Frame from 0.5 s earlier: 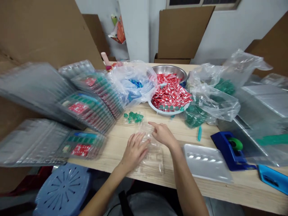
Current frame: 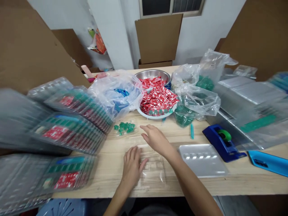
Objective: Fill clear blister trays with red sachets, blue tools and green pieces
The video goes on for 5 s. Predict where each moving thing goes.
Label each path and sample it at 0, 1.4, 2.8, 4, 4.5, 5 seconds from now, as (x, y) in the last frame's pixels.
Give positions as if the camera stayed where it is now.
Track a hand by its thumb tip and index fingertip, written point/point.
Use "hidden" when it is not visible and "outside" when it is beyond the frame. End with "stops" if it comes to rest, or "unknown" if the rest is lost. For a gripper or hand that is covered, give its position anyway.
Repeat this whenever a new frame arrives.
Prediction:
red sachet: hidden (162, 137) (149, 179) stops
red sachet: hidden hidden (137, 147) (142, 148) stops
left hand: (143, 158)/(142, 149) (151, 106)/(152, 107) (154, 137)/(157, 134) (156, 125)/(160, 119) (153, 127)/(156, 121) (160, 137)/(162, 130)
right hand: (143, 136)/(138, 129) (166, 137)/(165, 136) (154, 177)/(151, 176) unknown

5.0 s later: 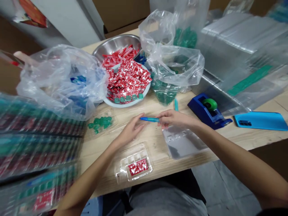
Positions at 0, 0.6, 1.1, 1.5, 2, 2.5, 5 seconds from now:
blue pen-shaped tool: (151, 119) (116, 131) (121, 127) (118, 128) stops
blue pen-shaped tool: hidden hidden hidden (156, 99) (155, 112) (123, 155) (128, 152)
left hand: (142, 123)/(144, 114) (111, 134)/(113, 132) (110, 123)/(112, 119) (118, 113)/(119, 107) (97, 138)/(97, 135) (115, 163)/(112, 153) (100, 156)/(103, 150)
right hand: (160, 119)/(154, 122) (142, 100)/(142, 93) unknown

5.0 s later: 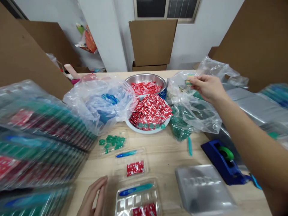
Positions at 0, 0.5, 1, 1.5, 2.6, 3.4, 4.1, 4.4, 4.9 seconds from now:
small green-beige packets: (189, 81) (146, 178) (145, 194) (145, 199) (142, 198) (137, 198) (128, 214) outside outside
left hand: (105, 188)/(109, 180) (142, 182)/(144, 176) (137, 195)/(139, 193) (141, 208)/(142, 200) (143, 208)/(142, 197) (137, 202)/(136, 194) outside/(127, 206) outside outside
right hand: (190, 81)/(185, 83) (150, 178)/(152, 171) (149, 197)/(151, 190) (146, 202)/(147, 201) (153, 202)/(145, 199) (149, 204)/(142, 201) outside/(126, 210) outside (141, 215)/(138, 212)

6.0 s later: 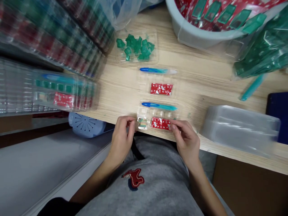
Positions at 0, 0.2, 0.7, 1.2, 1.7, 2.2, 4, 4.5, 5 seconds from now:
left hand: (134, 122)/(136, 121) (138, 125)/(138, 122) (141, 125)/(143, 123) (140, 124)/(142, 124) (140, 124)/(145, 122) (141, 122)/(143, 115) (139, 93)/(144, 92) (137, 96)/(141, 93) unknown

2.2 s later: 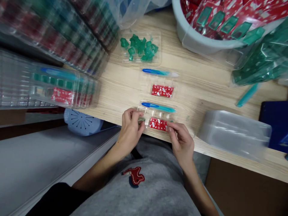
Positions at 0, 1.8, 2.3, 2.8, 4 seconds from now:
left hand: (140, 122)/(142, 115) (140, 94)/(144, 93) (137, 96)/(141, 93) unknown

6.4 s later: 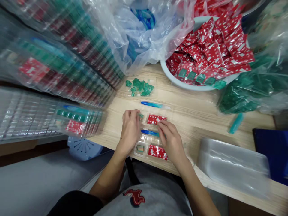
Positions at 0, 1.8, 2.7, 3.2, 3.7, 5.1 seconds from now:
clear tray with row of green pieces: (201, 79) (201, 79) (201, 79) (201, 79) (201, 79) (162, 151)
right hand: (160, 128)/(154, 123) outside unknown

